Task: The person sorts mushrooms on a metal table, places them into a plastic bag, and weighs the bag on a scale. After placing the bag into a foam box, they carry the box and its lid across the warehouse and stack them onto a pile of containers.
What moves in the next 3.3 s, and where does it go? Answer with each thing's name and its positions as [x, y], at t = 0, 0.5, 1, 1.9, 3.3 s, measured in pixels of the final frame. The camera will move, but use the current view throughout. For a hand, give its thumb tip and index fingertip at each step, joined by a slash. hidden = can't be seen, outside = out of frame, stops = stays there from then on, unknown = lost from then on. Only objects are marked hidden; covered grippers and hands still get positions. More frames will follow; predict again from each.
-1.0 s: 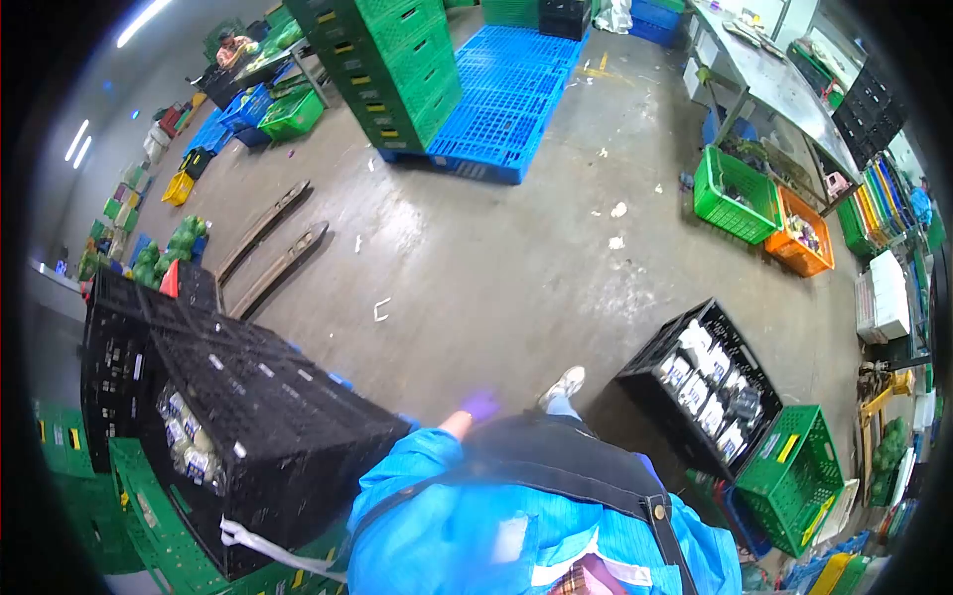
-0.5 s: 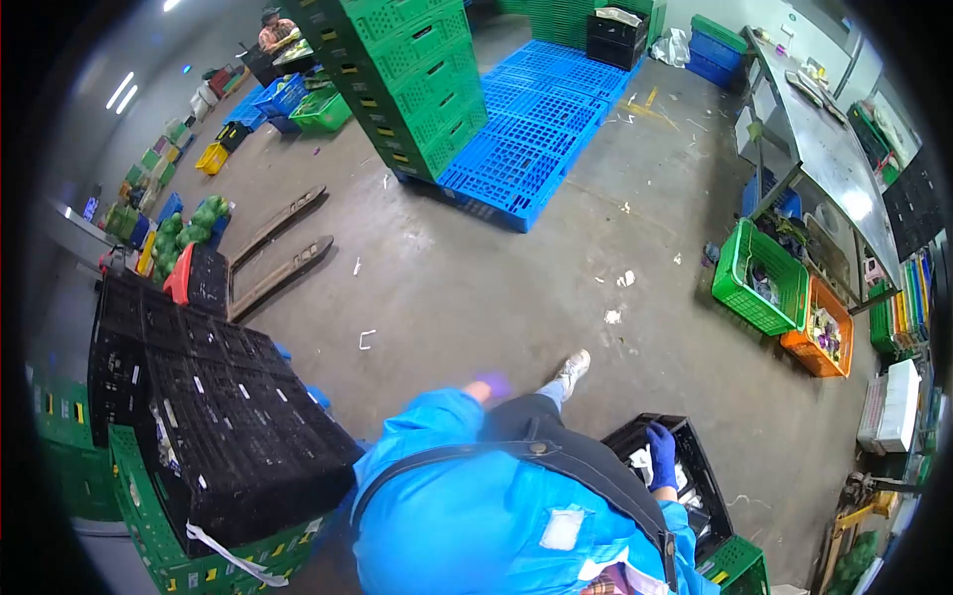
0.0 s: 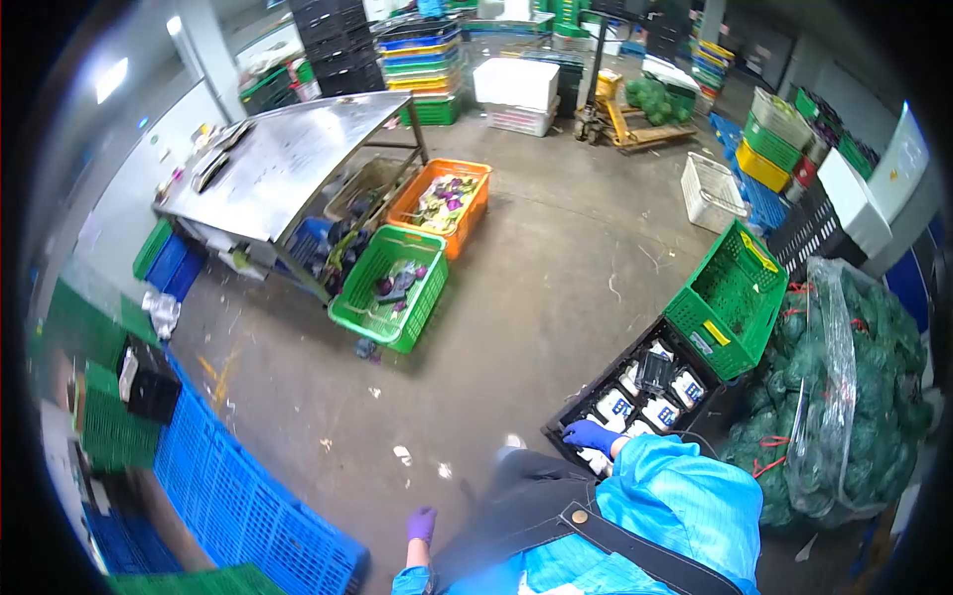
small pale object: hidden hidden hidden [376, 68] [327, 104]
left hand: [435, 510]/[431, 508] [427, 351]/[424, 353] [437, 251]/[435, 254] [486, 133]/[481, 137] [328, 103]/[326, 109]
right hand: [563, 442]/[563, 436] [554, 326]/[555, 326] [557, 202]/[559, 205] [547, 110]/[546, 113] [361, 86]/[360, 88]

